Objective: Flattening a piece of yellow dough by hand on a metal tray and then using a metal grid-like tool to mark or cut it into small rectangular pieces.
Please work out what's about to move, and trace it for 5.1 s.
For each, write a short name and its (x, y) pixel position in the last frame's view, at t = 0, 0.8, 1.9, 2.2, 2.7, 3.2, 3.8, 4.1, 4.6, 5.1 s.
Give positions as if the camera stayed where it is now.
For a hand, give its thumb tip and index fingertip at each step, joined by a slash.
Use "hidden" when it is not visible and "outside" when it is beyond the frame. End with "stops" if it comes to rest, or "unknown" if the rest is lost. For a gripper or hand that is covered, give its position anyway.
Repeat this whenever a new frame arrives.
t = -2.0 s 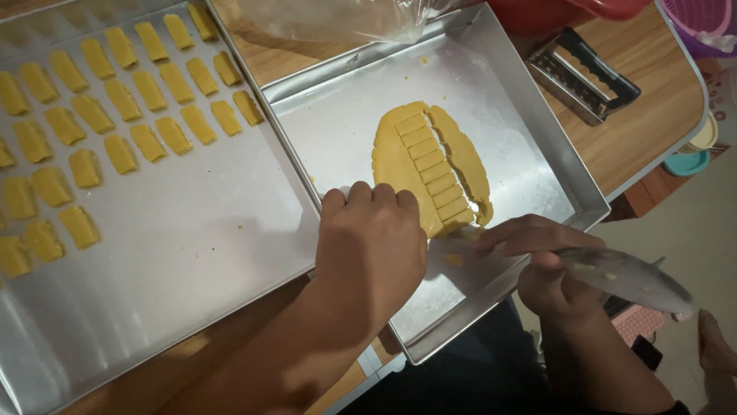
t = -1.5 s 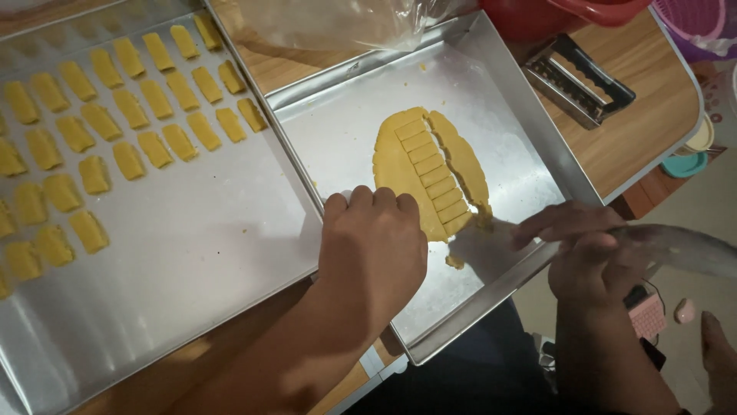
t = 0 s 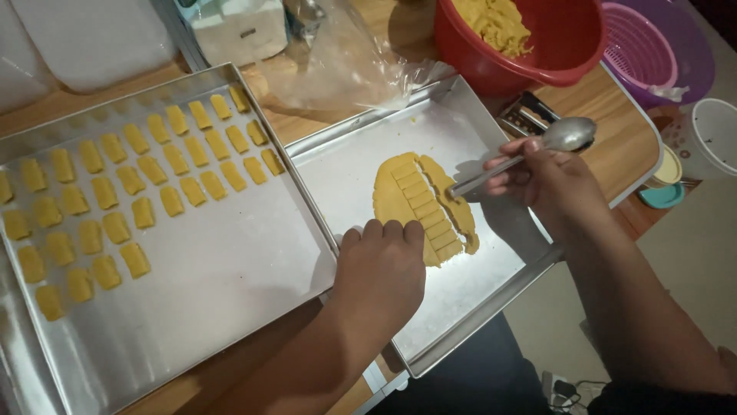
metal spoon: (524, 158) (547, 166) (503, 280) (487, 251) (584, 214) (520, 158) (443, 126) (439, 128) (436, 128) (429, 142)
left hand: (399, 262)/(406, 246) (398, 258)/(407, 246) (497, 313)/(501, 313) (476, 283)/(493, 275) (516, 367)/(482, 334) (466, 339)/(462, 327) (471, 344)/(465, 328) (472, 346)/(465, 330) stops
right hand: (531, 140)/(504, 154) (549, 159)/(522, 167) (485, 209)/(478, 183) (490, 209)/(498, 171) (528, 197)/(501, 201) (484, 162)/(458, 202) (416, 132)/(415, 171) (413, 136)/(412, 169) (412, 135)/(412, 176) (404, 147)/(410, 188)

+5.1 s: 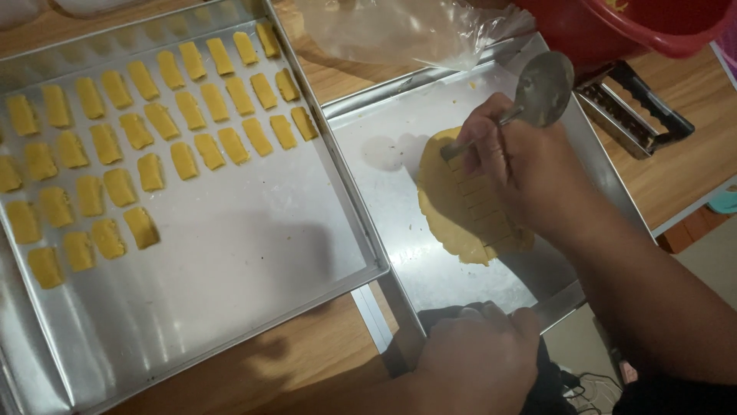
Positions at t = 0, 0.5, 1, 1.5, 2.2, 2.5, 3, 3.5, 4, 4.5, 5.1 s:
metal spoon: (508, 116) (503, 129) (537, 123) (510, 128) (499, 144) (510, 141) (513, 142) (500, 153) (489, 168) (527, 148) (551, 143)
right hand: (479, 121)/(469, 170) (472, 132)/(459, 164) (505, 131)/(484, 153) (482, 134)/(478, 175) (476, 150)/(463, 173) (486, 144)/(470, 177) (485, 148)/(471, 178) (480, 160)/(468, 188) (472, 182)/(464, 197) (495, 152)/(480, 185) (512, 150)/(497, 188)

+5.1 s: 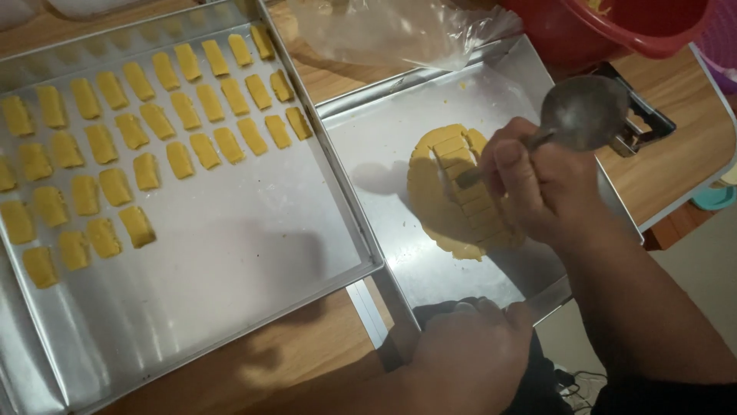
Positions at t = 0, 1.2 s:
metal spoon: (539, 139) (528, 186)
right hand: (501, 146)/(488, 185) (502, 191)/(491, 219)

